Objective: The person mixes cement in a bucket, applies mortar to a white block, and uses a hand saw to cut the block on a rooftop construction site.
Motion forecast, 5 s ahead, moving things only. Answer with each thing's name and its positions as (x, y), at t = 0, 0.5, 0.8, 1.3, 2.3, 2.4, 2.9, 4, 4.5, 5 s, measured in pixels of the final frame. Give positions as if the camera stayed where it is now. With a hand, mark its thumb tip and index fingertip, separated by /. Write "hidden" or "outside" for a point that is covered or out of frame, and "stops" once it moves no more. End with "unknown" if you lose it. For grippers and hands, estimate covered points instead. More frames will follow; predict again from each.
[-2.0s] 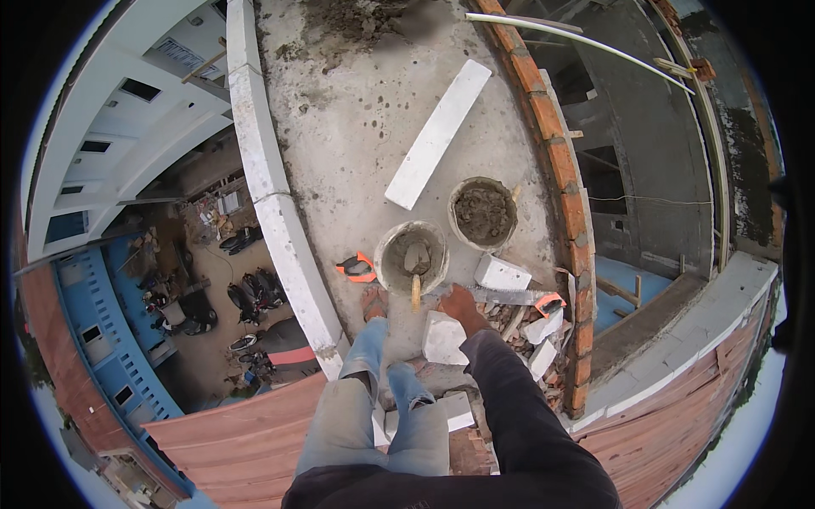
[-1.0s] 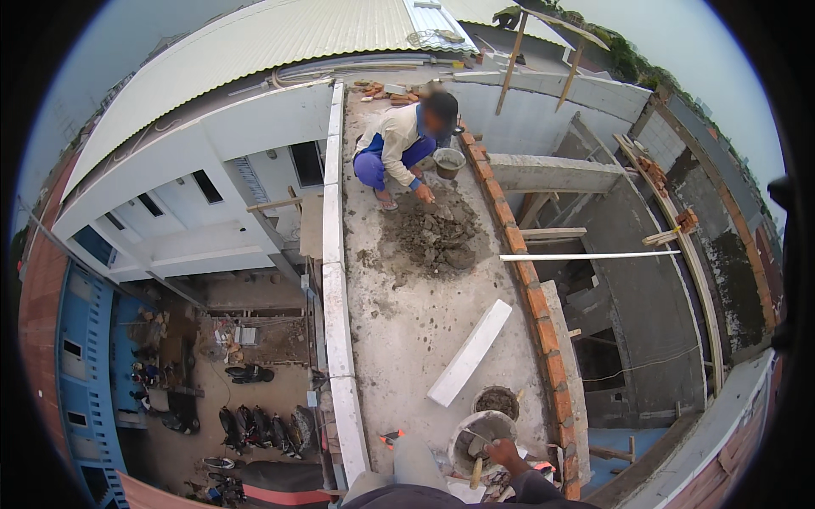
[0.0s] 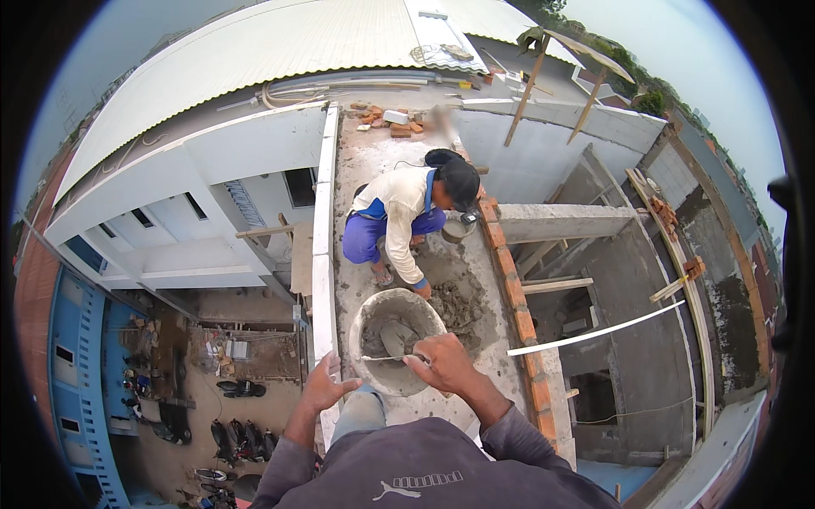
white mortar bucket: (397, 341) (339, 245) (331, 212) (340, 164) (382, 131) (384, 132) (404, 135) (425, 117) (407, 94) (400, 89)
wooden-handled trowel: (400, 346) (353, 248) (341, 214) (358, 154) (406, 134) (408, 136) (442, 164) (426, 119) (407, 91) (404, 77)
left hand: (359, 384)/(335, 356) (324, 267)/(306, 261) (307, 222)/(300, 217) (318, 168)/(313, 165) (370, 130)/(367, 129) (371, 129)/(368, 129) (394, 133)/(392, 131) (416, 115)/(419, 113) (395, 94)/(397, 94) (388, 90)/(392, 89)
right hand: (408, 362)/(423, 360) (324, 228)/(334, 225) (357, 211)/(370, 210) (363, 174)/(372, 174) (397, 142)/(403, 150) (400, 144)/(405, 151) (436, 171)/(442, 179) (420, 125)/(423, 129) (400, 96)/(402, 101) (399, 86)/(399, 88)

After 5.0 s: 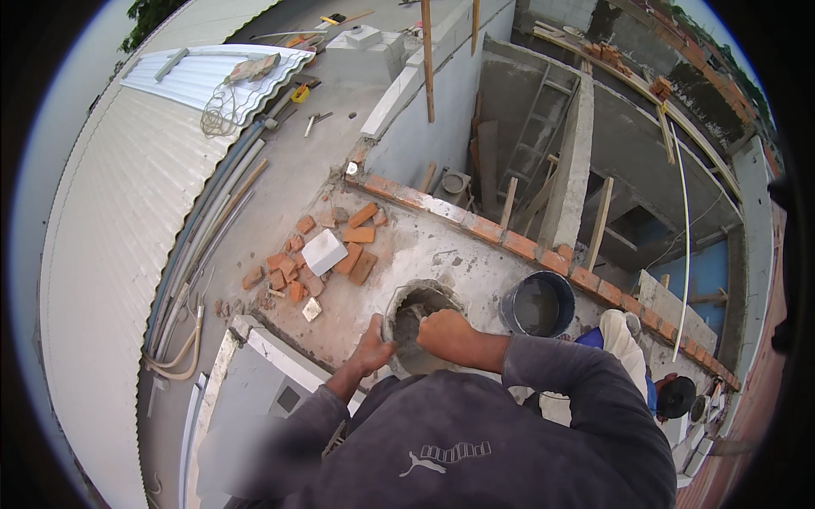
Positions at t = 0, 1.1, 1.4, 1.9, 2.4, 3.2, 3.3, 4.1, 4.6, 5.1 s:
white mortar bucket: (424, 326) (449, 319) (460, 317) (485, 305) (468, 288) (474, 289) (477, 291) (477, 297) (461, 281) (446, 282)
wooden-handled trowel: (422, 314) (467, 302) (471, 329) (480, 315) (459, 300) (476, 304) (493, 290) (478, 309) (454, 289) (456, 291)
left hand: (395, 344)/(387, 324) (417, 341)/(409, 318) (426, 334)/(425, 307) (444, 302)/(456, 275) (431, 283)/(447, 257) (443, 286)/(449, 266) (443, 287)/(447, 267) (446, 296)/(448, 272) (431, 286)/(430, 259) (418, 289)/(412, 267)
right hand: (439, 342)/(438, 340) (490, 336)/(484, 324) (489, 358)/(487, 348) (485, 340)/(487, 342) (456, 319)/(454, 318) (488, 326)/(489, 325) (493, 322)/(495, 322) (483, 341)/(487, 336) (464, 313)/(461, 315) (474, 316)/(476, 313)

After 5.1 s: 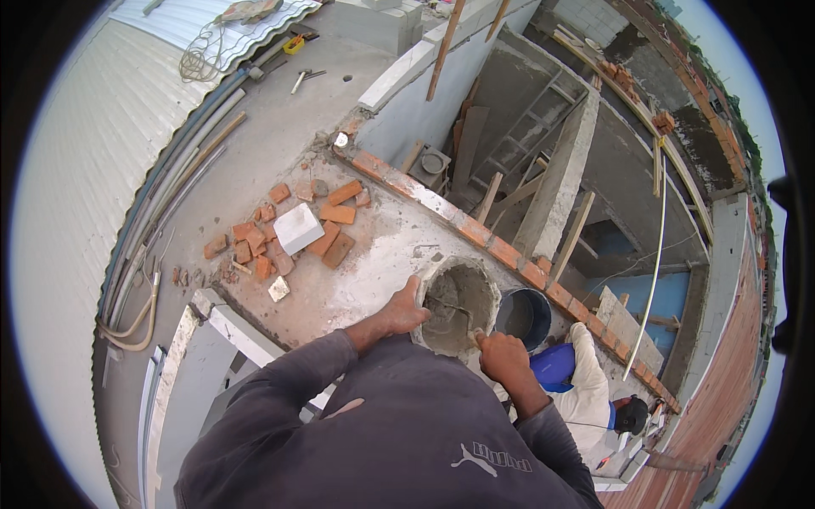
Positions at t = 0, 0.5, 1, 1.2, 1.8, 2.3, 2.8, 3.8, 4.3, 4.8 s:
white mortar bucket: (456, 309) (452, 317) (349, 317) (291, 313) (302, 359) (365, 338) (352, 340) (506, 373) (540, 446) (570, 484)
wooden-handled trowel: (463, 318) (466, 346) (370, 333) (318, 306) (297, 339) (355, 323) (334, 333) (495, 391) (530, 461) (564, 498)
wooden-handled hammer: (241, 267) (241, 267) (241, 267) (241, 267) (241, 267) (241, 267) (235, 257) (325, 398) (379, 458) (445, 493)
left hand: (428, 314)/(419, 285) (429, 324)/(418, 300) (329, 346)/(308, 333) (287, 345)/(271, 340) (314, 381)/(309, 391) (375, 361)/(380, 368) (378, 338)/(368, 345) (523, 349)/(524, 346) (553, 427)/(554, 425) (579, 468)/(581, 459)
right hand: (481, 348)/(480, 342) (484, 363)/(484, 353) (395, 332)/(394, 327) (337, 300)/(340, 297) (272, 267)/(282, 261) (264, 277)/(266, 273) (257, 248)/(256, 251) (319, 311)/(314, 308) (377, 454)/(367, 451) (436, 502)/(429, 502)

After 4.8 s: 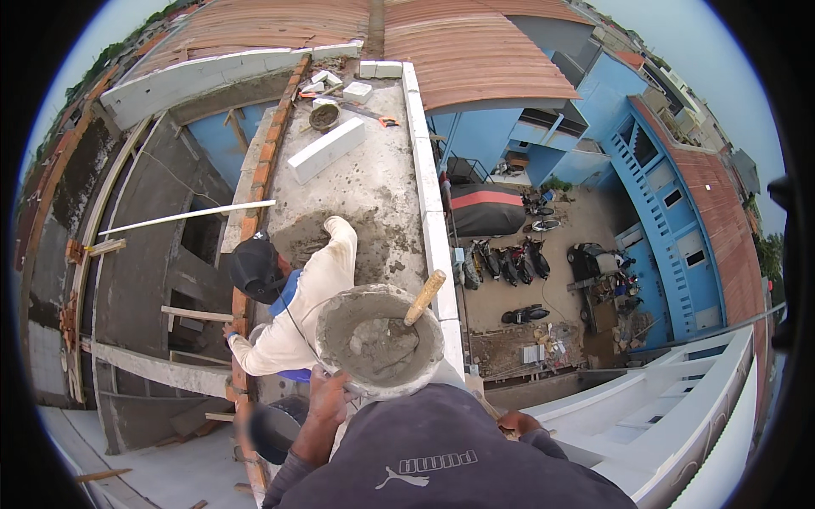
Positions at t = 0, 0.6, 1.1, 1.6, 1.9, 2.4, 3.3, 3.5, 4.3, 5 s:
white mortar bucket: (379, 340) (366, 149) (328, 134) (326, 92) (330, 67) (332, 66) (303, 106) (314, 94) (324, 71) (324, 71)
wooden-handled trowel: (407, 323) (381, 137) (334, 125) (326, 88) (328, 63) (323, 66) (294, 106) (307, 95) (319, 71) (319, 71)
wooden-handled hammer: (486, 395) (493, 280) (449, 171) (395, 106) (394, 68) (397, 53) (389, 62) (388, 60) (372, 68) (373, 68)
left hand: (345, 372)/(336, 360) (347, 218)/(338, 218) (318, 182)/(314, 192) (318, 127)/(320, 132) (323, 102)/(324, 105) (326, 86)/(326, 90) (302, 123)/(299, 124) (313, 110)/(305, 112) (362, 76)/(359, 80) (362, 76)/(358, 82)
right hand: (494, 423)/(498, 427) (506, 293)/(511, 297) (453, 179)/(460, 184) (408, 106)/(411, 110) (403, 69)/(405, 72) (404, 48)/(405, 54) (391, 63)/(394, 64) (389, 62)/(392, 63) (372, 71)/(373, 69) (374, 70)/(375, 70)

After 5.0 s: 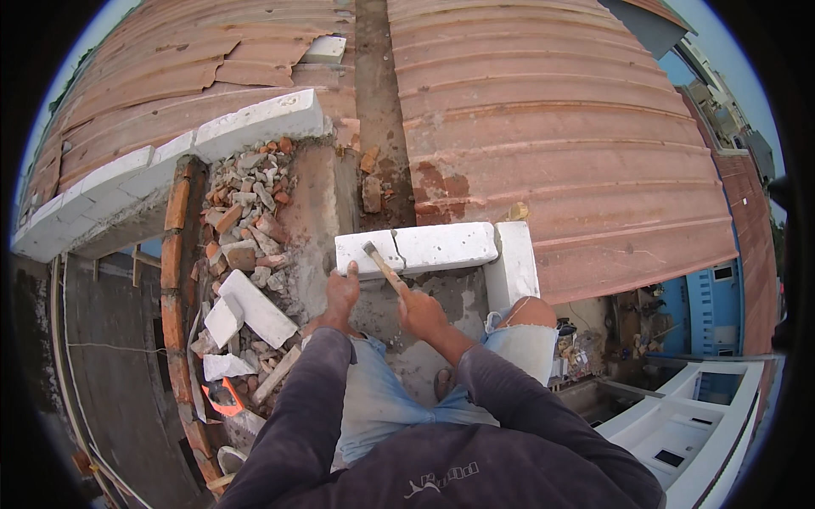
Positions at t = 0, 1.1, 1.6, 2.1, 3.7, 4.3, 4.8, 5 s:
wooden-handled hammer: (388, 272) (394, 266) (399, 259) (383, 256) (436, 251) (441, 261) (449, 249) (445, 260)
left hand: (352, 263)/(343, 271) (356, 261)/(347, 271) (355, 257)/(345, 270) (358, 260)/(353, 272) (382, 257)/(351, 229) (396, 257)/(372, 226) (369, 260)/(337, 246) (371, 262)/(336, 250)
right hand: (397, 300)/(399, 284) (404, 299)/(406, 281) (408, 288)/(407, 262) (393, 287)/(394, 270) (442, 276)/(449, 250) (440, 293)/(449, 266) (441, 284)/(456, 257) (441, 294)/(454, 266)

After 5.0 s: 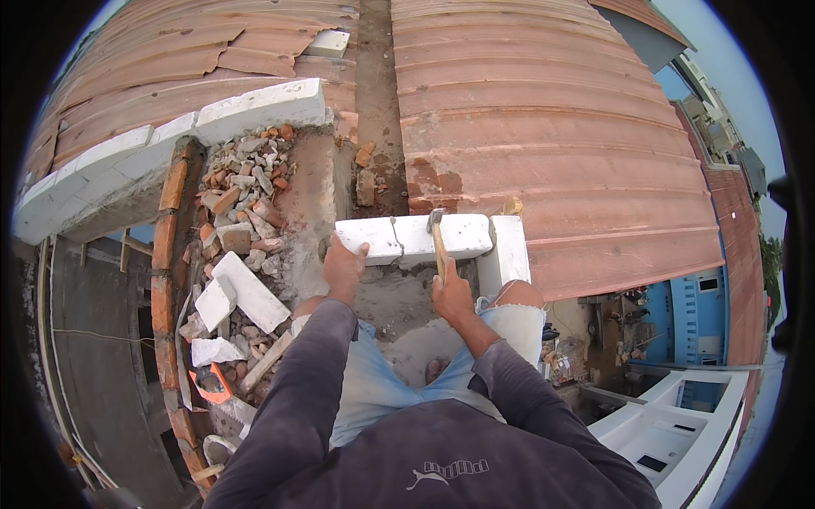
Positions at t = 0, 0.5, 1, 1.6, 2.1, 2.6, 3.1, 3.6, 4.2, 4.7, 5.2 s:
wooden-handled trowel: (214, 471) (214, 471) (214, 471) (214, 470) (204, 400) (487, 291) (457, 304) (471, 308) (484, 301) (470, 280) (466, 311)
wooden-handled hammer: (441, 249) (317, 337) (324, 427) (324, 427) (324, 427) hidden hidden hidden hidden hidden hidden
left hand: (367, 249)/(333, 236) (325, 333)/(327, 330) (298, 437)/(296, 439) (218, 457)/(225, 467) (226, 393)/(209, 379) (355, 332)/(337, 292) (315, 395)/(269, 373) stops
right hand: (436, 282)/(450, 255) (357, 381)/(339, 357) (395, 343)/(385, 331) (446, 305)/(445, 288) (344, 309)/(348, 297) (469, 322)/(469, 322) (437, 315)/(446, 315) (462, 300)/(454, 300) (460, 316)/(463, 323) (450, 276)/(453, 282) (452, 331)/(459, 330)

